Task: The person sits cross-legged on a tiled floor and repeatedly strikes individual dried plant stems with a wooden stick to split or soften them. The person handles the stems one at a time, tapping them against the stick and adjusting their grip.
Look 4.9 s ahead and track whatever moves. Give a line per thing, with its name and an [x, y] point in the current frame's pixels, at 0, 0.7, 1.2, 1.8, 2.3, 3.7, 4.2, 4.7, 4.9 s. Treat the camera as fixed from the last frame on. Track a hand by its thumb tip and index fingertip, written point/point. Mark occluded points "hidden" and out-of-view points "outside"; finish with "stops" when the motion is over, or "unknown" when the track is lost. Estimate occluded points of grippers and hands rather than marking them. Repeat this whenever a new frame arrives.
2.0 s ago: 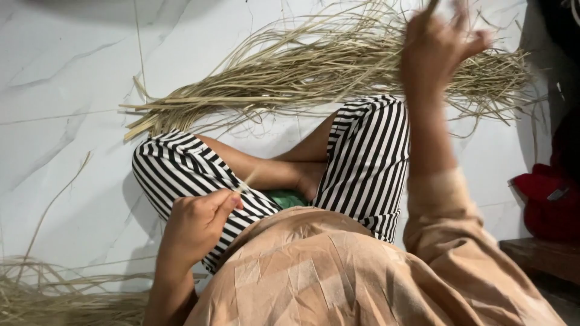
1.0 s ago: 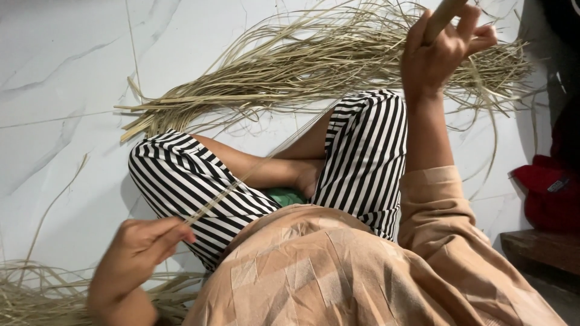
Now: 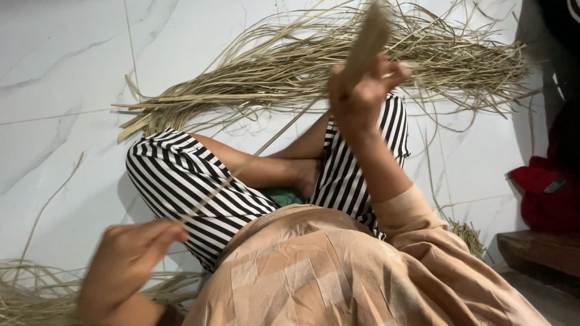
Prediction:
flat wooden stick: [364, 50] [266, 171] [361, 86] [234, 196] [389, 75] [367, 51] [285, 113] [351, 66] [416, 25]
few thin dried plant strips: [276, 138] [236, 169] [275, 141] [303, 141] [242, 147] [241, 145] [233, 162] [244, 141] [234, 147]
left hand: [177, 235]/[186, 237] [208, 216]/[196, 229] [176, 226]/[178, 234] [226, 207]/[205, 223] [130, 216]/[144, 215] [151, 225]/[160, 223] [185, 191]/[207, 192] [165, 209]/[162, 231] [104, 230]/[124, 231]
right hand: [342, 65]/[350, 74] [224, 181]/[210, 146] [324, 101]/[346, 79] [238, 158]/[205, 152] [337, 84]/[352, 73] [323, 70]/[342, 60] [264, 135]/[260, 135] [307, 83]/[319, 72] [380, 48]/[365, 70]

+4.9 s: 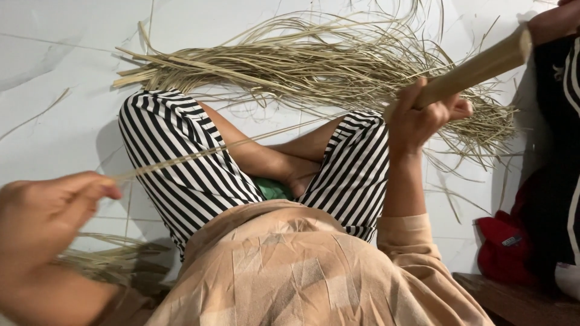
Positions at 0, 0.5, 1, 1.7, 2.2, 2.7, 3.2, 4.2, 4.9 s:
flat wooden stick: [467, 72] [297, 128] [369, 137] [376, 109] [414, 101] [303, 166] [400, 148] [355, 170] [334, 138]
few thin dried plant strips: [263, 137] [248, 160] [265, 150] [251, 152] [275, 135] [255, 160] [287, 150] [275, 159] [271, 152]
left hand: [101, 186]/[120, 192] [189, 170]/[227, 170] [188, 182]/[162, 209] [192, 165]/[200, 182] [182, 165]/[185, 181] [246, 168]/[233, 181] [250, 180]/[226, 195] [259, 176]/[245, 186] [250, 166]/[235, 184]
right hand: [427, 83]/[404, 98] [257, 95]/[209, 110] [333, 132]/[370, 110] [323, 94]/[302, 83] [360, 92]/[388, 92] [288, 137]/[283, 142] [327, 119]/[320, 131] [294, 143]/[291, 153] [309, 126]/[302, 134]

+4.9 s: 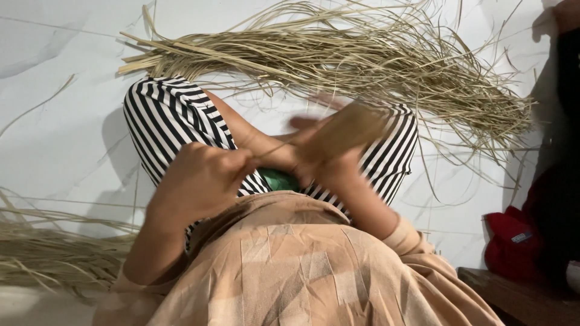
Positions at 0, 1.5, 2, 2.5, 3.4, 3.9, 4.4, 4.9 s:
flat wooden stick: [343, 133] [497, 119] [312, 169] [445, 158] [322, 92] [323, 142] [293, 118] [402, 32]
few thin dried plant strips: [276, 148] [294, 138] [267, 152] [301, 143] [359, 107] [359, 89] [354, 84] [308, 116]
left hand: [255, 161]/[239, 179] [221, 172]/[198, 199] [263, 162]/[244, 178] [250, 165]/[211, 191] [280, 145]/[293, 140] [288, 133]/[292, 130] [279, 147]/[278, 150] [261, 154]/[258, 161]
right hand: [316, 120]/[308, 129] [417, 86]/[390, 95] [248, 157]/[238, 127] [375, 117]/[353, 118] [292, 119]/[297, 135] [300, 122]/[301, 131] [288, 121]/[292, 130] [355, 72]/[353, 83]

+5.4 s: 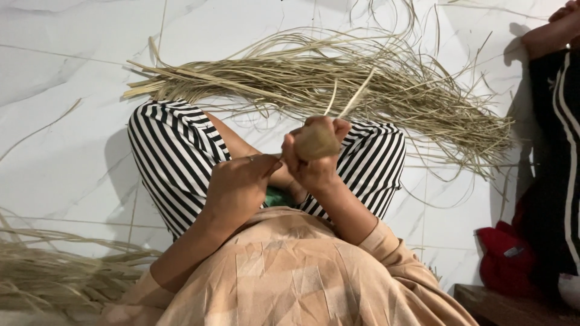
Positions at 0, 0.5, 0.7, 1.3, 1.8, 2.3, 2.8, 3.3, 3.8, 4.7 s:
flat wooden stick: [314, 142] [409, 32] [301, 142] [396, 98] [442, 47] [315, 147] [441, 53] [307, 168] [460, 75] [314, 176]
few thin dried plant strips: [340, 107] [266, 160] [326, 102] [301, 160] [286, 147] [334, 112] [300, 154] [340, 111] [288, 164] [353, 119]
left hand: [270, 165]/[275, 169] [258, 172]/[259, 172] [270, 168]/[266, 171] [262, 183]/[264, 193] [246, 180]/[248, 181] [269, 178]/[271, 184] [250, 186]/[254, 191] [273, 185]/[257, 197] [240, 189]/[247, 192] [269, 184]/[254, 194]
right hand: [289, 133]/[291, 142] [371, 68]/[366, 88] [287, 132]/[290, 147] [357, 96]/[361, 105] [408, 66]/[403, 80] [286, 143]/[292, 157] [397, 74]/[395, 93] [283, 163]/[291, 170] [419, 73]/[428, 80] [272, 166]/[287, 180]

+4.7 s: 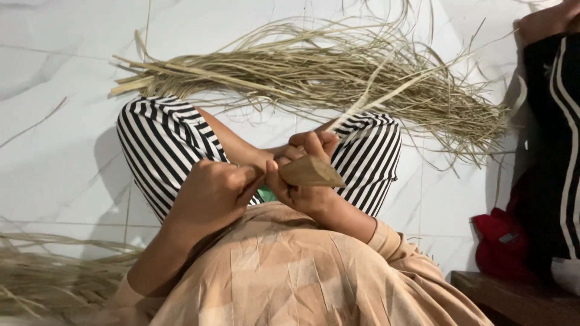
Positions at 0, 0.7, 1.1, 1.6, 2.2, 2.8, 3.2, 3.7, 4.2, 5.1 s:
flat wooden stick: [310, 172] [354, 100] [425, 65] [283, 158] [397, 86] [473, 70] [365, 76] [267, 118] [383, 54] [340, 93]
few thin dried plant strips: [349, 113] [290, 155] [292, 163] [306, 128] [286, 144] [262, 143] [222, 105] [248, 97] [288, 126] [288, 149]
left hand: [264, 182]/[249, 192] [255, 188]/[251, 198] [227, 205]/[230, 212] [258, 171]/[243, 180] [202, 195]/[205, 192] [95, 194]/[102, 191] [119, 185]/[123, 167] [273, 150]/[273, 146] [262, 151]/[262, 150] [275, 168]/[274, 172]
right hand: [267, 163]/[283, 177] [327, 101]/[332, 116] [399, 74]/[400, 87] [290, 145]/[288, 144] [355, 94]/[356, 105] [434, 81]/[413, 101] [358, 87]/[360, 91] [273, 124]/[288, 132] [331, 93]/[328, 110] [309, 109]/[313, 125]

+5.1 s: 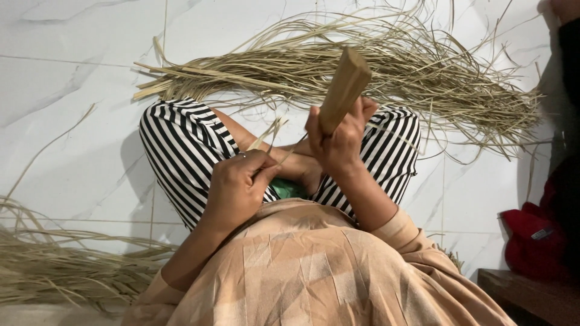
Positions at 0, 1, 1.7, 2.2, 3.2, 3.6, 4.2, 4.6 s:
flat wooden stick: [343, 91] [290, 159] [287, 142] [315, 120] [339, 107] [296, 142] [392, 77] [420, 67]
few thin dried plant strips: [292, 149] [257, 144] [259, 140] [284, 153] [274, 156] [260, 154] [295, 149] [248, 140]
left hand: [279, 168]/[278, 173] [267, 170]/[266, 177] [272, 162]/[267, 172] [277, 161]/[283, 167] [275, 166]/[272, 160] [278, 165]/[279, 167] [276, 166]/[278, 168] [221, 141]/[233, 146]
right hand: [312, 109]/[317, 125] [270, 149]/[276, 159] [279, 141]/[287, 151] [301, 118]/[306, 131] [293, 143]/[284, 147] [284, 144]/[292, 155] [339, 95]/[346, 107] [361, 93]/[368, 109]

